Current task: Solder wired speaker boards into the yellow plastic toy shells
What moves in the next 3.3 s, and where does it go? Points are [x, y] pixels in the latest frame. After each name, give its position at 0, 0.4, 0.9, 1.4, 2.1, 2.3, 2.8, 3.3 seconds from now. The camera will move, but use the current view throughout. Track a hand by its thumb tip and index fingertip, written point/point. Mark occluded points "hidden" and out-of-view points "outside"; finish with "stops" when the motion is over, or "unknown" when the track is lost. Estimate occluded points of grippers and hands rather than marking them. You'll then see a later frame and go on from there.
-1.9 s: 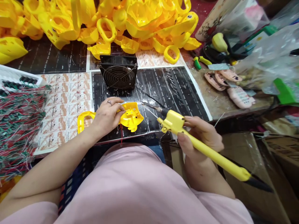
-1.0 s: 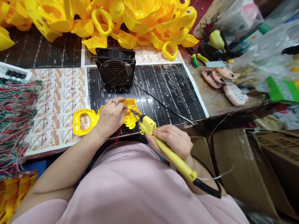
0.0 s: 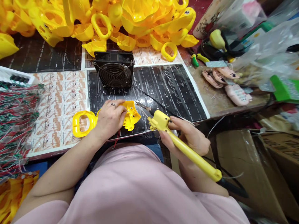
yellow soldering gun: [171, 133] [168, 132] [154, 139] [161, 136] [143, 120] [160, 114] [210, 91] [208, 98]
yellow toy shell with ring handle: [117, 117] [117, 119] [116, 119] [115, 118] [113, 118] [123, 118] [181, 85] [176, 82]
yellow toy shell with ring handle: [98, 39] [98, 39] [98, 39] [98, 39] [98, 39] [98, 39] [93, 41] [8, 39]
speaker board with red and green wires: [124, 117] [125, 122] [125, 123] [126, 122] [126, 121] [129, 119] [182, 86] [177, 87]
left hand: [124, 110]/[125, 112] [119, 112]/[119, 114] [120, 114]/[120, 117] [119, 114]/[119, 117] [121, 115]/[119, 118] [99, 99]/[103, 96] [91, 63]/[90, 53] outside/[2, 41]
right hand: [161, 129]/[170, 118] [157, 130]/[166, 117] [143, 138]/[150, 138] [151, 135]/[158, 136] [131, 132]/[132, 124] [149, 122]/[147, 117] [187, 99]/[197, 92] [176, 105]/[192, 98]

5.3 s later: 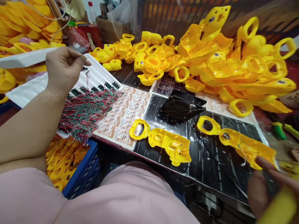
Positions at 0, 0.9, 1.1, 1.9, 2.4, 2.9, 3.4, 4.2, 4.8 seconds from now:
yellow soldering gun: [285, 199] [234, 153] [240, 152] [241, 152] [246, 151] [242, 156] [235, 161] [213, 153] [292, 223]
speaker board with red and green wires: [87, 71] [193, 141] [189, 141] [197, 140] [197, 142] [201, 147] [188, 135] [177, 132] [175, 139]
left hand: [93, 57]/[84, 60] [181, 126]/[183, 129] [181, 129]/[181, 131] [193, 126]/[189, 125] [185, 139]/[189, 138] [216, 153]/[197, 147] [201, 122]/[187, 122] [191, 128]/[179, 124] [174, 136]/[172, 138]
right hand: [236, 165]/[255, 167] [201, 155]/[205, 150] [204, 152]/[213, 150] [203, 149]/[221, 147] [205, 149]/[227, 148] [200, 153]/[219, 154] [198, 157]/[214, 158] [189, 154]/[198, 149] [268, 221]/outside

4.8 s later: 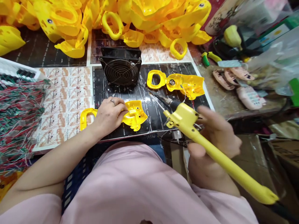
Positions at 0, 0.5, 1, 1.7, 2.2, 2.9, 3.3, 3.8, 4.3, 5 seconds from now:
yellow soldering gun: [199, 137] [165, 139] [174, 142] [179, 140] [182, 138] [171, 140] [169, 140] [185, 141] [155, 121] [237, 98]
yellow toy shell with ring handle: [122, 116] [122, 116] [122, 116] [123, 115] [123, 115] [123, 115] [122, 115] [122, 115] [128, 109] [186, 94]
speaker board with red and green wires: [128, 112] [130, 113] [131, 112] [131, 111] [130, 111] [132, 113] [132, 113] [132, 113] [131, 112] [185, 91]
left hand: [125, 109]/[126, 112] [127, 110]/[128, 112] [127, 110]/[128, 112] [127, 110]/[128, 112] [127, 110]/[127, 112] [131, 112]/[129, 114] [130, 112]/[129, 115] [129, 113]/[129, 115] [124, 105]/[125, 99] [79, 63]/[76, 53]
right hand: [187, 145]/[202, 108] [153, 136]/[159, 136] [159, 137]/[166, 140] [165, 134]/[171, 136] [169, 133]/[177, 128] [158, 137]/[165, 138] [156, 136]/[165, 141] [164, 141]/[181, 119] [140, 126]/[145, 120] [199, 101]/[220, 94]

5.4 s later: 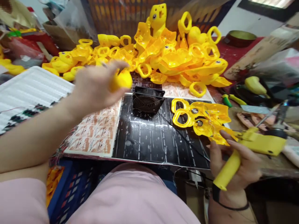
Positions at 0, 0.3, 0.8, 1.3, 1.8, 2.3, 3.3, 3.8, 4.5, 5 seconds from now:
yellow soldering gun: [250, 146] [197, 142] [173, 143] [174, 141] [162, 138] [180, 136] [182, 135] [186, 136] [185, 138] [186, 141]
yellow toy shell with ring handle: [120, 80] [132, 135] [135, 138] stops
speaker board with red and green wires: hidden hidden [40, 108] outside [140, 143] [145, 135] [151, 139] [153, 139] [152, 129] [154, 133]
left hand: [128, 91]/[125, 69] [160, 155]/[165, 149] [47, 108]/[45, 107] outside [135, 149]/[138, 151] [138, 134]/[136, 135] [142, 139]/[142, 135] [144, 140]/[142, 142] [163, 141]/[154, 136] [163, 143]/[156, 137]
right hand: [206, 142]/[228, 141] [173, 145]/[183, 141] [155, 151]/[160, 144] [157, 147]/[160, 142] [143, 148]/[149, 143] [155, 142]/[165, 137] [159, 141]/[171, 135] [162, 140]/[172, 136] [160, 140]/[174, 135] [163, 143]/[176, 134]

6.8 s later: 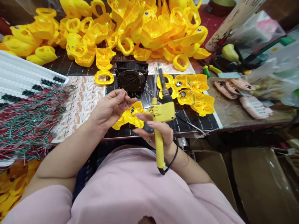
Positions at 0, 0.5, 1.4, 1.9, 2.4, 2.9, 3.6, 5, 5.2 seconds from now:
yellow soldering gun: [161, 119] [172, 115] [165, 135] [162, 136] [165, 136] [175, 131] [162, 136] [147, 120] [212, 111]
yellow toy shell with ring handle: [125, 118] [125, 118] [127, 117] [127, 117] [127, 117] [127, 116] [126, 116] [126, 113] [169, 99]
speaker board with red and green wires: [128, 101] [116, 119] [132, 118] [134, 119] [134, 118] [132, 117] [132, 118] [133, 112] [174, 100]
left hand: [129, 89]/[123, 95] [130, 106]/[124, 107] [131, 109]/[131, 111] [133, 109]/[132, 111] [133, 109]/[132, 111] [132, 109]/[132, 111] [129, 112]/[131, 113] [130, 110]/[132, 106] [106, 95]/[106, 86]
right hand: [136, 132]/[147, 127] [155, 124]/[160, 119] [157, 132]/[162, 132] [153, 132]/[158, 133] [155, 132]/[160, 133] [164, 130]/[172, 118] [153, 134]/[158, 135] [141, 124]/[139, 122] [189, 115]/[195, 111]

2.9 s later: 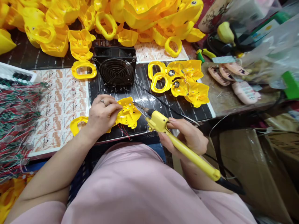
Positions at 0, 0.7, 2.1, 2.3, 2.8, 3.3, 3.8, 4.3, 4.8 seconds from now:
yellow soldering gun: [170, 134] [156, 139] [139, 120] [209, 104] [240, 80] [206, 96] [150, 112] [153, 110] [153, 110]
yellow toy shell with ring handle: [116, 116] [115, 116] [114, 113] [162, 92] [194, 73] [190, 75] stops
yellow toy shell with ring handle: [82, 51] [82, 51] [82, 51] [82, 51] [78, 53] [92, 93] [119, 123] stops
speaker board with red and green wires: [122, 117] [123, 118] [122, 111] [167, 94] hidden hidden hidden hidden hidden
speaker board with red and green wires: hidden hidden hidden hidden hidden hidden hidden outside [30, 117]
left hand: [121, 108]/[122, 109] [118, 111]/[121, 112] [118, 110]/[120, 104] [83, 96]/[83, 83] [84, 79]/[84, 75] [41, 115]/[48, 116] [57, 125]/[68, 118] outside unknown
right hand: [158, 131]/[167, 120] [146, 137]/[152, 138] [133, 125]/[130, 122] [184, 110]/[190, 105] [211, 87]/[222, 80] [177, 104]/[188, 95] [136, 124]/[136, 116] [139, 121]/[139, 113] [140, 120]/[139, 112]

